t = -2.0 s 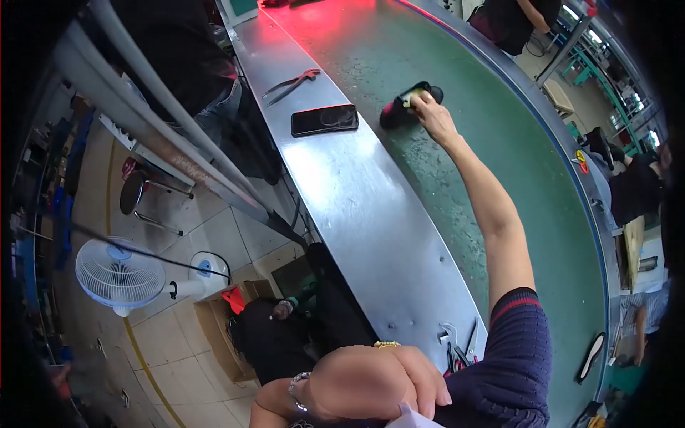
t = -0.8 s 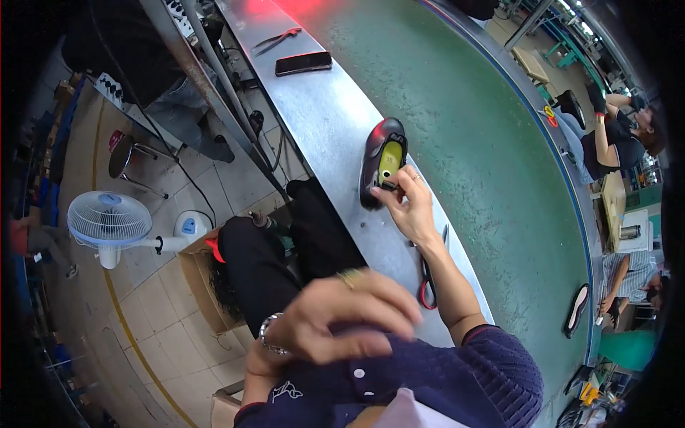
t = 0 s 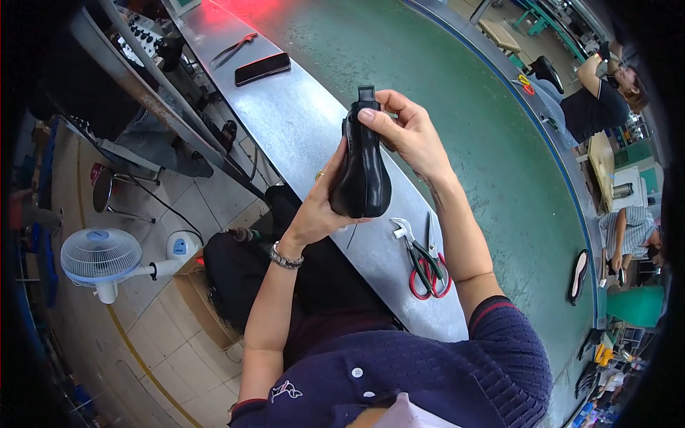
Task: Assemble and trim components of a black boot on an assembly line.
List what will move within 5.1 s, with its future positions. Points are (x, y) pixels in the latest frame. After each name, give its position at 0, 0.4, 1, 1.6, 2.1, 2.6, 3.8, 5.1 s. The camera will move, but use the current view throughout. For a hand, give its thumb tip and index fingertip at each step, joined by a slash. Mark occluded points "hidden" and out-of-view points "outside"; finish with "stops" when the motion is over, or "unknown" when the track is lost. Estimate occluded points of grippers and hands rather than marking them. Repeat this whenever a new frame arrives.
black ankle boot: (362, 163) (352, 153) (383, 165) (363, 156) (360, 178) (357, 187) (369, 148) (361, 159)
left hand: (371, 220)/(344, 141) (355, 205)/(341, 149) (378, 218)/(375, 174) (350, 197)/(330, 137) (375, 141)/(363, 120) (372, 151)/(361, 124) (358, 210)/(346, 132) (378, 191)/(351, 126)
right hand: (361, 114)/(363, 104) (373, 164)/(358, 111) (392, 205)/(387, 172) (367, 187)/(384, 122) (371, 204)/(367, 135) (367, 214)/(370, 141) (373, 196)/(397, 139) (373, 221)/(401, 156)

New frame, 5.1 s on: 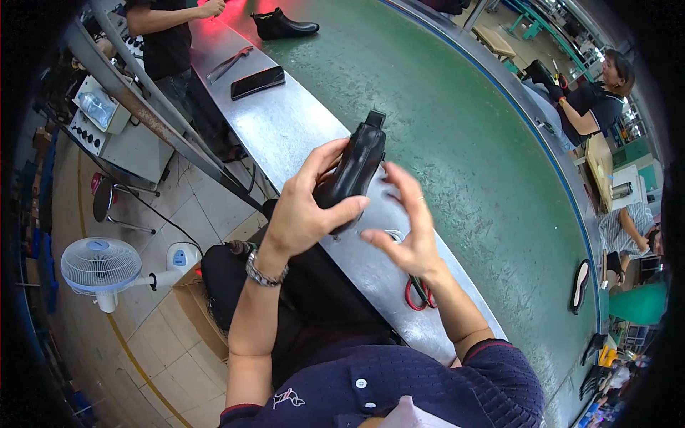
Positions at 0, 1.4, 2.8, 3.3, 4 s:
black ankle boot: (353, 171) (363, 175) (359, 176) (355, 162) (355, 197)
left hand: (370, 203)/(344, 139) (364, 228)/(361, 169) (356, 233)/(354, 172) (362, 226)/(334, 146) (352, 189)/(349, 167)
right hand: (366, 232)/(392, 168) (379, 182)/(378, 129) (371, 193)/(371, 129) (370, 184)/(383, 134) (368, 174)/(378, 144)

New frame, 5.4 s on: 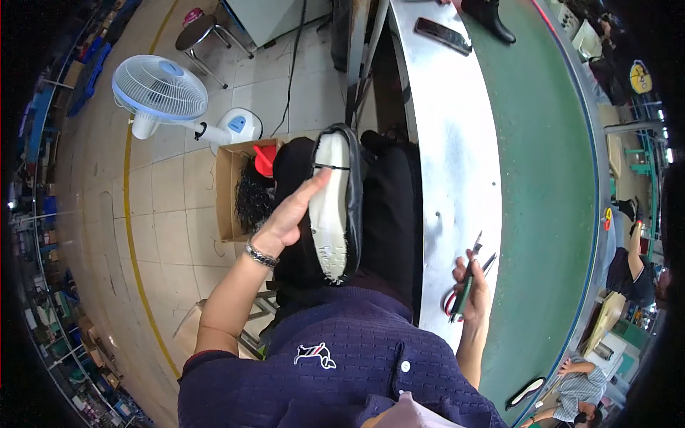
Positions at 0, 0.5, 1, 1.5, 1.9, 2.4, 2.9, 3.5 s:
black ankle boot: (335, 203) (347, 196) stops
green-handled lasting pliers: (467, 280) (394, 195) (363, 166) (364, 159) (366, 165) (369, 161) (366, 101) (346, 131)
left hand: (322, 170)/(341, 176) (342, 152)/(332, 133) (341, 148)/(339, 139) (340, 147)/(339, 137) (337, 152)/(339, 139) (348, 141)/(350, 135) (346, 147)/(346, 132) (344, 149)/(346, 131)
right hand: (475, 262)/(468, 251) (402, 229)/(409, 183) (376, 191)/(383, 164) (380, 193)/(385, 163) (376, 208)/(382, 159) (389, 201)/(384, 157) (391, 163)/(396, 100) (385, 175)/(370, 122)

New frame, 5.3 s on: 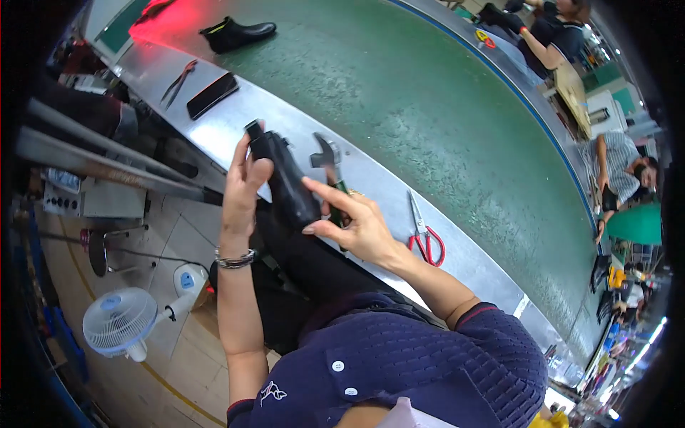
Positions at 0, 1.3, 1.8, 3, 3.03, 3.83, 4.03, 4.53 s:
black ankle boot: (285, 180) (290, 164) (289, 164) (288, 167) (285, 167) (294, 181) (291, 182) (281, 172)
green-handled lasting pliers: (333, 179) (358, 216) (357, 210) (355, 222) (359, 224) (339, 216) stops
left hand: (218, 155)/(251, 136) (287, 138)/(281, 135) (289, 140)/(283, 138) (291, 130)/(282, 144) (288, 131)/(281, 144) (304, 153)/(285, 161) (302, 151)/(281, 163) (250, 147)/(264, 131)
right hand: (310, 234)/(310, 181) (353, 199)/(345, 189) (343, 196)/(344, 199) (343, 214)/(342, 206) (347, 219)/(348, 208) (308, 219)/(314, 189) (307, 216)/(317, 187) (304, 230)/(296, 159)

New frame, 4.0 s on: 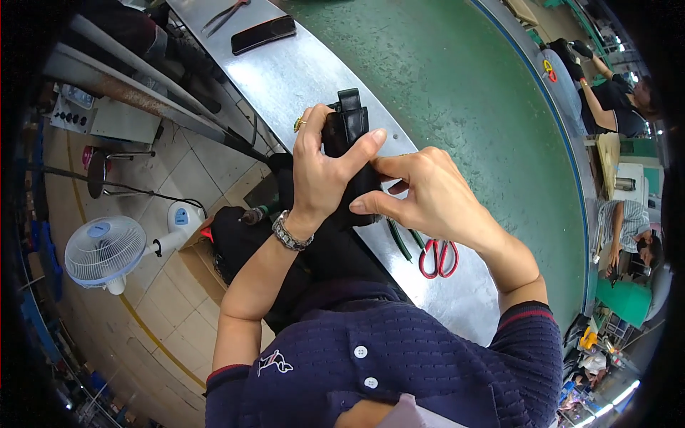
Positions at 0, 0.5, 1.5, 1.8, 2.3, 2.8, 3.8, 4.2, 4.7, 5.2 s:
black ankle boot: (353, 163) (346, 140) (250, 280) (267, 265) (284, 254) (288, 247) (265, 265) (273, 273) (287, 290) (282, 287)
green-handled lasting pliers: (400, 234) (400, 234) (400, 234) (400, 234) (400, 234) (400, 234) (400, 234) (400, 234) (400, 234) (379, 195)
red-handled scissors: (438, 255) (438, 255) (438, 255) (438, 255) (442, 244) (410, 246) (341, 281) (418, 239) (408, 234) (413, 240)
left hand: (379, 133)/(346, 135) (318, 106)/(332, 91) (225, 293)/(235, 276) (244, 259)/(251, 243) (251, 249)/(254, 232) (256, 262)/(240, 245) (231, 259)/(213, 246) (214, 258)/(213, 255) (156, 295)/(165, 283) (136, 328)/(131, 309)
right hand: (363, 209)/(379, 176) (346, 217)/(367, 138) (415, 239)/(425, 216) (390, 231)/(403, 202) (443, 259)/(461, 245) (417, 255)/(412, 245) (319, 287)/(331, 285) (402, 245)/(419, 240) (389, 229)/(402, 216) (346, 208)/(364, 176)

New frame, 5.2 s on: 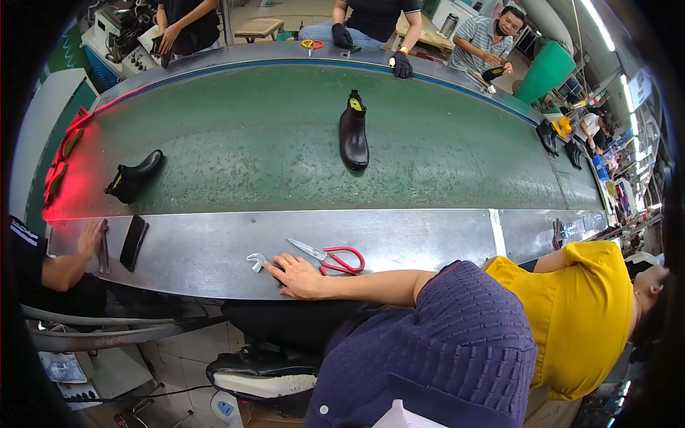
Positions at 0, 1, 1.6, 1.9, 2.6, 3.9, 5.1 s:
green-handled lasting pliers: (270, 269) (281, 328) (232, 347) (189, 371) (199, 386) (266, 398) (239, 398)
left hand: outside outside (232, 393)/(223, 395) (223, 381)/(218, 378) (258, 373)/(231, 390) (253, 389)/(249, 365) (263, 378)/(249, 360)
right hand: (282, 294)/(267, 265) (297, 326)/(284, 315) (248, 339)/(231, 319) (219, 356)/(186, 342) (230, 369)/(195, 365) (289, 359)/(262, 383) (257, 362)/(233, 380)

